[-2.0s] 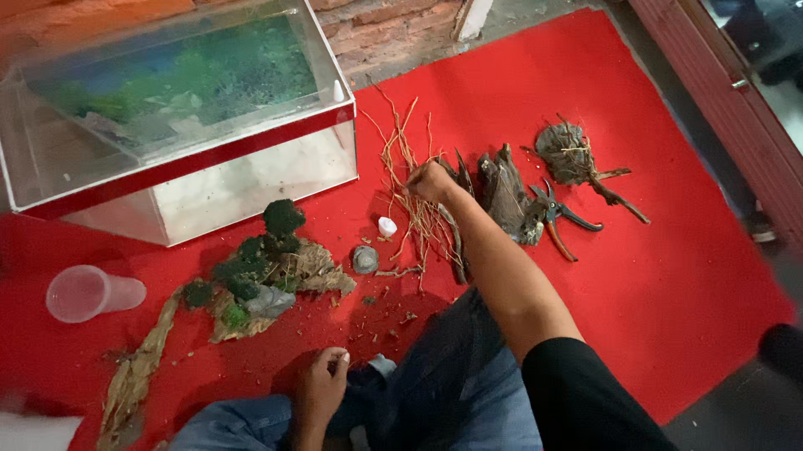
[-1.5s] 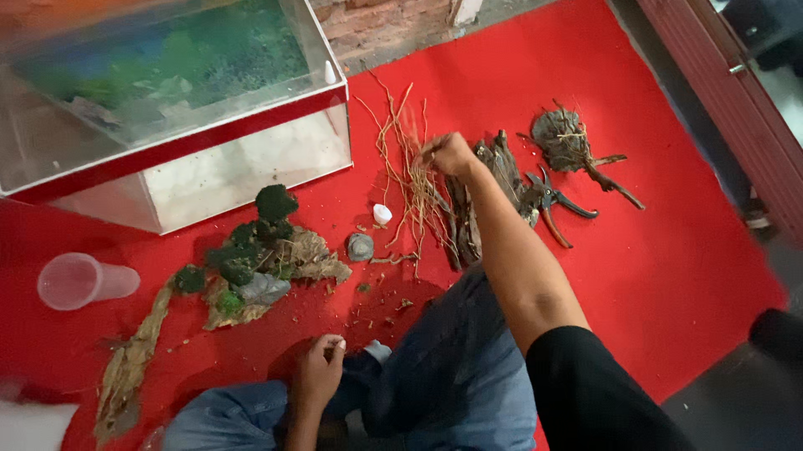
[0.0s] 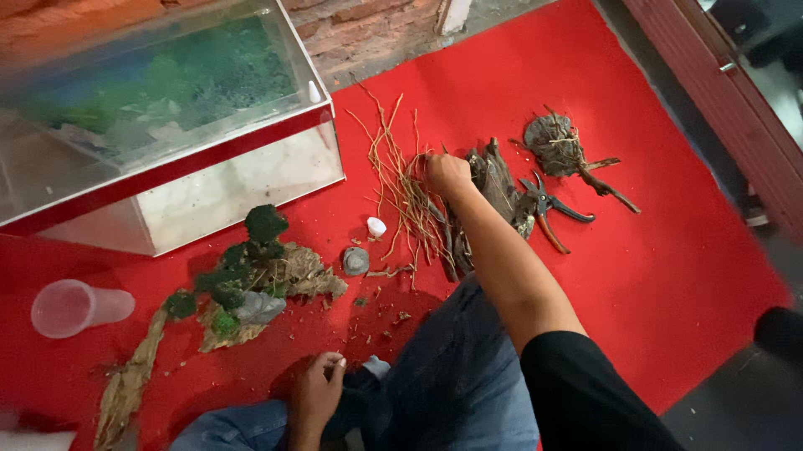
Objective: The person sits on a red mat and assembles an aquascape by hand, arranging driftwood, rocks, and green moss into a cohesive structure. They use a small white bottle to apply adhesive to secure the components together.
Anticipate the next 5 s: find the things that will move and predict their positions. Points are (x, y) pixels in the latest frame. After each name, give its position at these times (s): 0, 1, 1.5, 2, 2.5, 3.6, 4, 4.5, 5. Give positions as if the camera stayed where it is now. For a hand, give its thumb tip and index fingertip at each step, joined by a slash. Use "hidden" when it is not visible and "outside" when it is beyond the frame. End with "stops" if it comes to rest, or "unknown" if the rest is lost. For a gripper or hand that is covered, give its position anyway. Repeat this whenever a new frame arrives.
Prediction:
long thin tan root: hidden (418, 128) (380, 215) (351, 271) (346, 271) (343, 280) stops
left hand: (342, 368)/(343, 367) (343, 371)/(344, 371) (346, 331)/(335, 307) (336, 338)/(346, 335) (337, 335)/(346, 335) (345, 358)/(350, 353) stops
right hand: (431, 176)/(431, 174) (419, 150)/(420, 152) (384, 220)/(382, 216) (347, 298)/(351, 298) (339, 306)/(339, 306) (431, 227)/(438, 230) (428, 195)/(440, 192) (415, 189)/(428, 175) (407, 162)/(410, 165)

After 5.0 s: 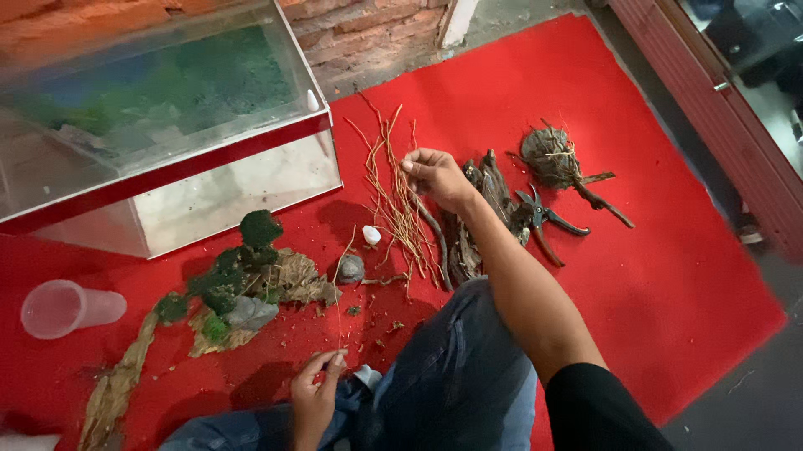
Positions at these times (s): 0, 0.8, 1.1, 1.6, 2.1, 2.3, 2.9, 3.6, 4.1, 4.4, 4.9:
long thin tan root: (336, 283) (392, 244) hidden hidden hidden hidden hidden hidden hidden hidden hidden
short thin tan root: (404, 173) (378, 199) (374, 206) (341, 251) (319, 268) (320, 271) (319, 278) (310, 301) (304, 317) (277, 333) (157, 345)
left hand: (337, 363)/(346, 358) (409, 274)/(407, 273) (412, 273)/(407, 255) (347, 271)/(346, 267) (326, 284)/(319, 278) (327, 285)/(326, 283) (321, 305)/(317, 301) (328, 335)/(330, 331) (307, 333)/(310, 329) (284, 356)/(289, 350) (171, 359)/(176, 355)
right hand: (404, 171)/(407, 174) (381, 192)/(384, 187) (377, 197)/(380, 192) (340, 240)/(344, 235) (326, 261)/(330, 263) (326, 266)/(328, 267) (324, 261)/(326, 262) (320, 267)/(321, 268) (304, 313)/(303, 312) (310, 294)/(309, 291) (313, 275)/(316, 259)

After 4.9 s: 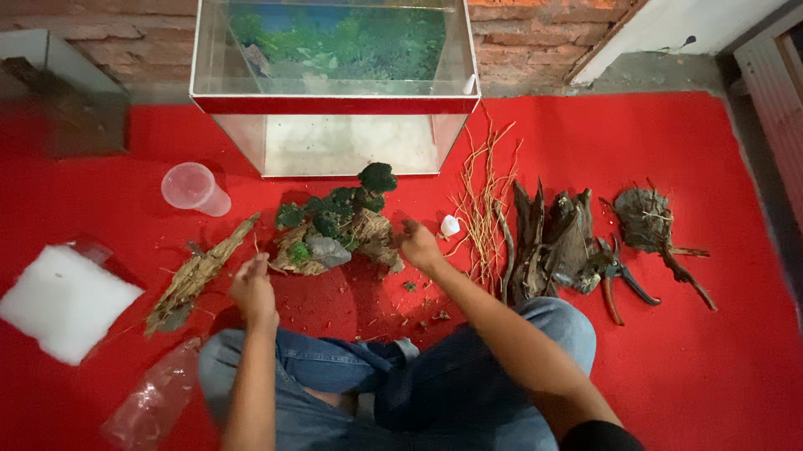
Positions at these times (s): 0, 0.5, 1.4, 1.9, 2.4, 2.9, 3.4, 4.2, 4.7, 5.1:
miniature driftwood tree with moss and rocks: (336, 229) (336, 228) (334, 240) (330, 247) (330, 248) (331, 245) (328, 241) (334, 243) (327, 257) (334, 266)
short thin tan root: (256, 244) hidden hidden hidden hidden (247, 264) hidden hidden hidden hidden
left hand: (263, 260)/(265, 259) (285, 243)/(282, 245) (310, 288)/(312, 291) (319, 311)/(322, 304) (323, 309)/(327, 307) (258, 279)/(260, 279) (293, 208)/(295, 210) (301, 227)/(310, 221) (273, 256)/(288, 262) (283, 269)/(277, 267)
right hand: (393, 240)/(398, 227) (376, 225)/(377, 222) (355, 213)/(354, 210) (347, 213)/(350, 216) (380, 238)/(378, 238) (362, 270)/(353, 284) (323, 297)/(330, 296) (331, 314)/(336, 286) (368, 312)/(363, 282) (399, 301)/(387, 281)

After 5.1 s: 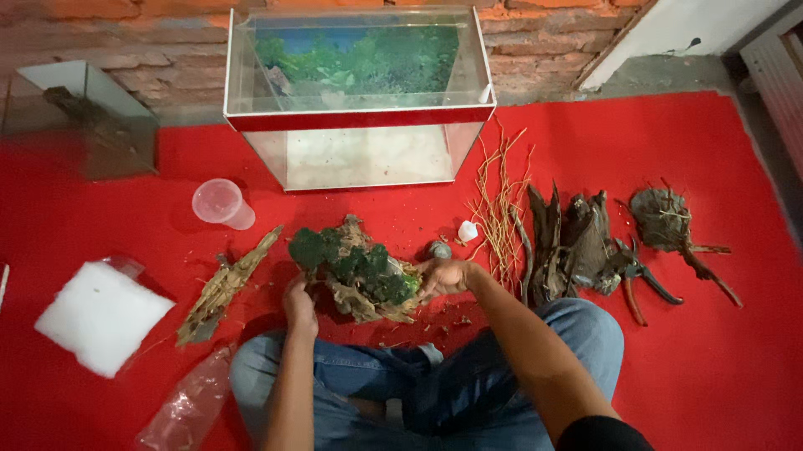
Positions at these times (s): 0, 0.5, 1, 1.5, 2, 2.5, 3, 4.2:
left hand: (308, 277)/(302, 276) (319, 271)/(318, 268) (312, 287)/(309, 283) (313, 281)/(321, 282) (315, 270)/(321, 269) (306, 285)/(312, 284) (311, 286)/(315, 284) (315, 280)/(316, 279)
right hand: (422, 304)/(409, 286) (417, 300)/(411, 286) (418, 285)/(419, 278) (413, 273)/(412, 263) (409, 285)/(417, 269) (405, 270)/(400, 265) (410, 278)/(405, 269) (429, 265)/(441, 243)

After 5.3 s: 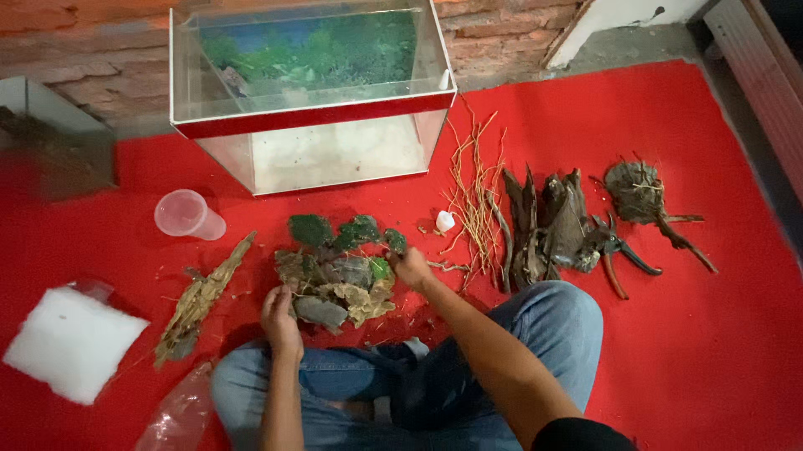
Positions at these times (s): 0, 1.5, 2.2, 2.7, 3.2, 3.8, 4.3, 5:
miniature driftwood tree with moss and rocks: (339, 276) (406, 247) (420, 227) (418, 219) (400, 227) (352, 243) stops
left hand: (288, 289)/(293, 291) (321, 247)/(328, 248) (341, 252)/(340, 257) (365, 237)/(361, 222) (332, 297)/(320, 297) (293, 275)/(296, 297) (302, 276)/(301, 276) (301, 274)/(301, 271)
right hand: (383, 256)/(394, 271) (455, 237)/(438, 246) (472, 231)/(452, 239) (468, 231)/(447, 238) (461, 232)/(440, 238) (410, 238)/(394, 246) (403, 236)/(386, 245) (399, 234)/(386, 244)

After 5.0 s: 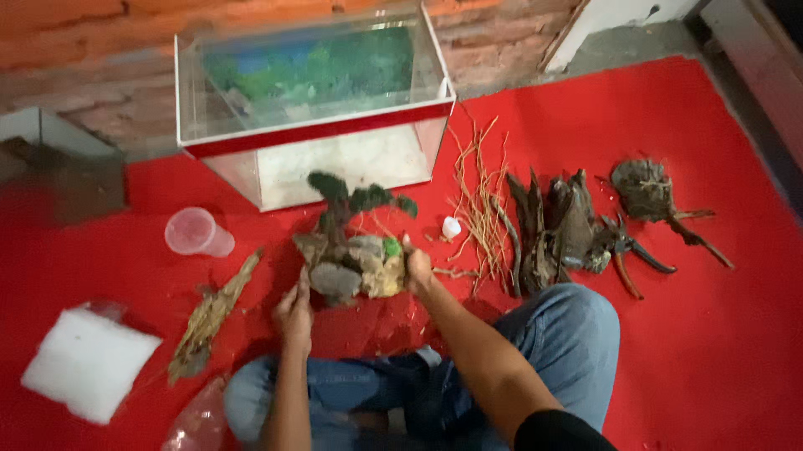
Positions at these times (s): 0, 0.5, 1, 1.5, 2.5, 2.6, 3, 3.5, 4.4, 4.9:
short thin tan root: hidden hidden hidden hidden hidden hidden (388, 290) (385, 297) (387, 231) (386, 233)
left hand: (308, 285)/(308, 282) (336, 313)/(332, 309) (337, 307)/(323, 299) (336, 309)/(315, 302) (305, 333)/(295, 313) (312, 335)/(306, 313) (396, 329)/(398, 298) (409, 328)/(407, 303) (302, 345)/(299, 321) (302, 344)/(298, 320)
right hand: (405, 242)/(393, 252) (398, 237)/(393, 251) (400, 238)/(399, 250) (408, 243)/(405, 247) (424, 256)/(425, 250) (435, 257)/(432, 250) (399, 296)/(397, 286) (387, 299)/(384, 296) (395, 239)/(390, 238) (396, 240)/(389, 239)

